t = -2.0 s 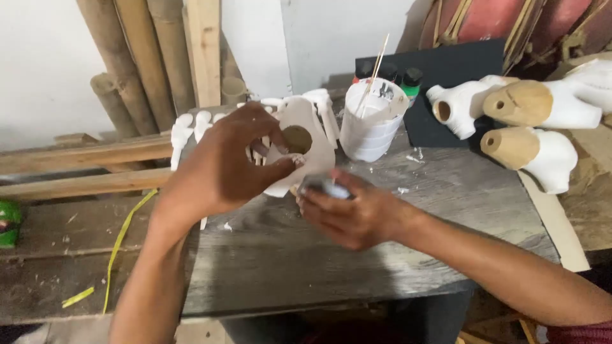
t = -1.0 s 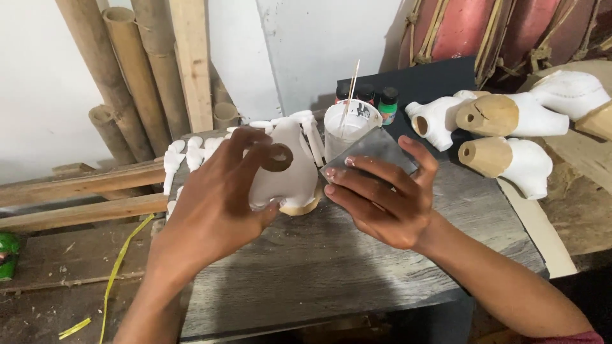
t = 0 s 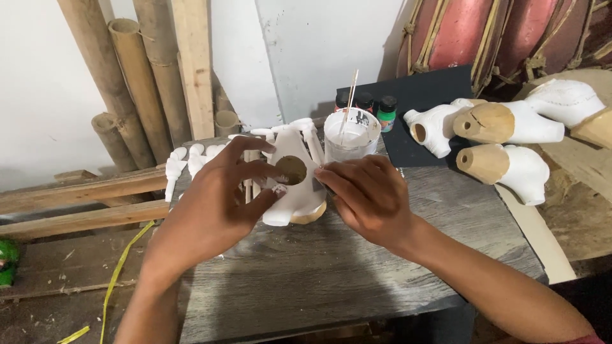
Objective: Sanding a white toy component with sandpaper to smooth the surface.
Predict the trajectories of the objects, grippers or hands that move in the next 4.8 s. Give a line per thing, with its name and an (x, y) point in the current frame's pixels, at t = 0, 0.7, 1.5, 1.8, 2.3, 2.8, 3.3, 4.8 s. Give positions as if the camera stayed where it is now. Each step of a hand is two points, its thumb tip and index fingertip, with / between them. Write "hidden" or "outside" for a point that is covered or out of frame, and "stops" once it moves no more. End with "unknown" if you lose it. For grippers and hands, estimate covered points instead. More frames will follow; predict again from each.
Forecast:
white wooden doll torso: (295, 182) (303, 181) (316, 181) (319, 180) (322, 174) (320, 181) stops
gray sandpaper: (320, 180) (335, 174) (362, 158) (372, 155) (382, 153) (340, 162) (345, 157) (340, 158)
left hand: (281, 196)/(292, 174) (279, 205)/(299, 171) (298, 210)/(295, 146) (313, 212)/(313, 156) (324, 202)/(307, 156) (326, 200)/(317, 166) (325, 222)/(310, 156) (318, 192)/(307, 161)
right hand: (334, 178)/(322, 174) (345, 174)/(340, 168) (363, 162)/(361, 148) (370, 159)/(368, 144) (379, 152)/(378, 140) (367, 165)/(338, 152) (365, 166)/(343, 147) (354, 172)/(340, 152)

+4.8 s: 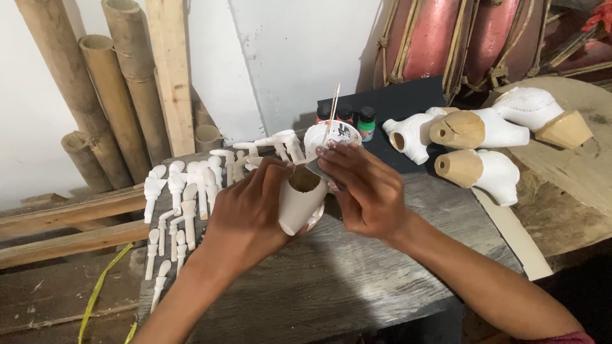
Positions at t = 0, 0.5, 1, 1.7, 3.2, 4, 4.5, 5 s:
gray sandpaper: (323, 169) (320, 177) (322, 174) (306, 220) (328, 162) (319, 190) (316, 173) (317, 171)
left hand: (303, 204)/(291, 174) (306, 198)/(290, 177) (307, 195)/(289, 170) (297, 187)/(288, 178) (307, 215)/(289, 174) (290, 200)/(294, 176) (302, 214)/(288, 178) (302, 216)/(290, 174)
right hand: (338, 182)/(323, 164) (339, 181)/(321, 169) (330, 186)/(318, 165) (333, 261)/(296, 225) (338, 173)/(327, 154) (322, 211)/(310, 197) (328, 194)/(313, 177) (332, 188)/(318, 172)

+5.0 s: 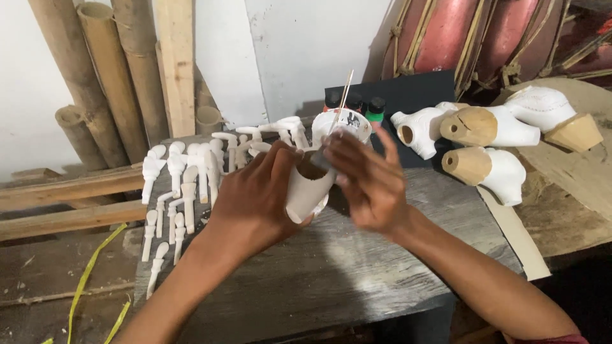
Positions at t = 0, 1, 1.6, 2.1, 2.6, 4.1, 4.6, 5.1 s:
white wooden doll torso: (309, 183) (309, 189) (311, 172) (310, 171) (311, 168) (304, 175) (308, 177) (307, 189)
gray sandpaper: (327, 162) (322, 173) (316, 200) (317, 202) (322, 197) (321, 197) (322, 203) (321, 173)
left hand: (309, 208)/(300, 165) (309, 191)/(299, 168) (305, 180)/(296, 168) (303, 177)/(297, 169) (309, 193)/(299, 168) (316, 206)/(297, 170) (301, 201)/(295, 169) (316, 210)/(297, 166)
right hand: (341, 181)/(329, 163) (335, 194)/(321, 167) (328, 226)/(306, 200) (324, 227)/(306, 203) (329, 222)/(305, 196) (323, 213)/(306, 195) (319, 225)/(307, 206) (334, 193)/(321, 174)

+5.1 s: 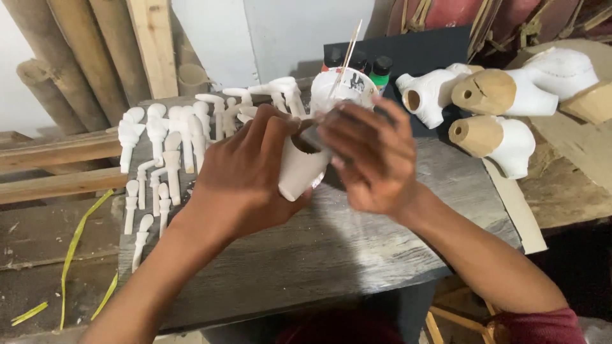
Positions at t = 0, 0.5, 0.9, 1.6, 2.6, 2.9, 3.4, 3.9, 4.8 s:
white wooden doll torso: (304, 158) (306, 152) (308, 150) (306, 153) (294, 160) (290, 160) (285, 158) (292, 162) (286, 160)
gray sandpaper: (321, 139) (334, 126) (337, 121) (336, 122) (317, 152) (319, 146) (309, 169) (325, 147) (312, 163)
left hand: (314, 181)/(294, 130) (314, 186)/(294, 131) (315, 181)/(294, 131) (314, 189)/(294, 132) (288, 174)/(308, 141) (264, 185)/(305, 140) (267, 184)/(308, 131) (271, 181)/(306, 132) (284, 175)/(312, 135)
right hand: (336, 163)/(321, 141) (344, 139)/(330, 125) (348, 134)/(332, 114) (348, 135)/(332, 113) (331, 188)/(313, 158) (329, 176)/(310, 161) (293, 179)/(300, 180) (313, 159)/(310, 168) (288, 174)/(300, 182)

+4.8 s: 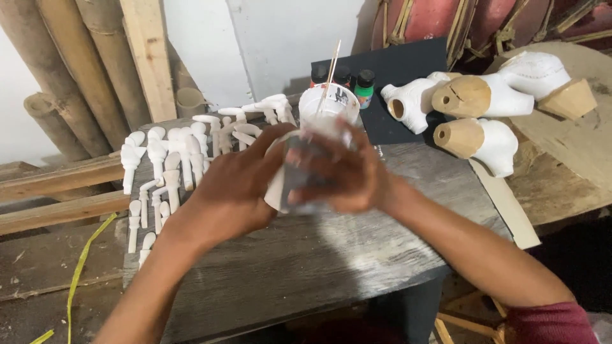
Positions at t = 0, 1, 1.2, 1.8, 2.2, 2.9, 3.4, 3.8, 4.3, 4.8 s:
white wooden doll torso: (279, 174) (280, 177) (294, 149) (286, 177) (281, 177) (282, 178) (276, 184) (274, 184) (280, 177) (281, 174)
gray sandpaper: (304, 175) (307, 156) (297, 185) (315, 150) (308, 173) (311, 168) (302, 183) (298, 185) (308, 169) (312, 163)
left hand: (278, 188)/(301, 149) (268, 190)/(300, 145) (260, 184)/(300, 153) (296, 188)/(296, 151) (282, 191)/(298, 148) (268, 203)/(299, 149) (271, 205)/(305, 148) (274, 204)/(305, 145) (269, 204)/(295, 158) (273, 204)/(291, 159)
right hand: (283, 187)/(292, 193) (309, 185)/(294, 175) (299, 209)/(286, 192) (333, 186)/(301, 157) (287, 189)/(290, 203) (295, 180)/(294, 199) (284, 190)/(286, 213) (281, 201)/(280, 215) (287, 180)/(288, 197) (293, 187)/(289, 194)

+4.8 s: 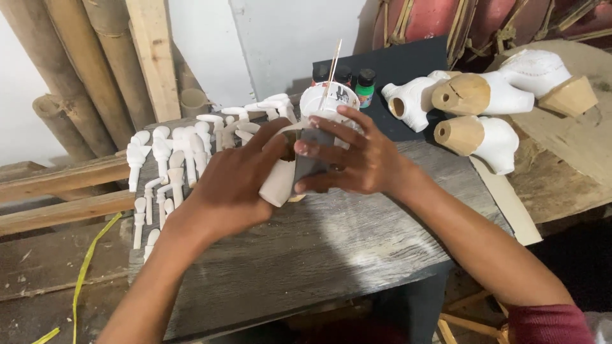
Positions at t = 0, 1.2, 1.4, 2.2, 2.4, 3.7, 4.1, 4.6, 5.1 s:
white wooden doll torso: (283, 170) (282, 170) (292, 134) (300, 134) (284, 167) (295, 166) (290, 167) (300, 159) (308, 166)
gray sandpaper: (314, 160) (316, 151) (290, 181) (285, 184) (319, 145) (327, 132) (327, 134) (335, 129) (336, 137)
left hand: (276, 200)/(293, 155) (267, 198)/(291, 150) (274, 193)/(299, 135) (293, 188)/(299, 145) (278, 193)/(292, 152) (297, 181)/(298, 127) (299, 192)/(298, 128) (286, 183)/(301, 131) (317, 190)/(308, 147)
right hand: (295, 184)/(291, 189) (301, 167)/(295, 176) (280, 196)/(276, 204) (276, 200)/(275, 204) (310, 162)/(299, 164) (344, 155)/(309, 140) (345, 154)/(311, 140) (349, 157)/(324, 127) (353, 164)/(324, 135)

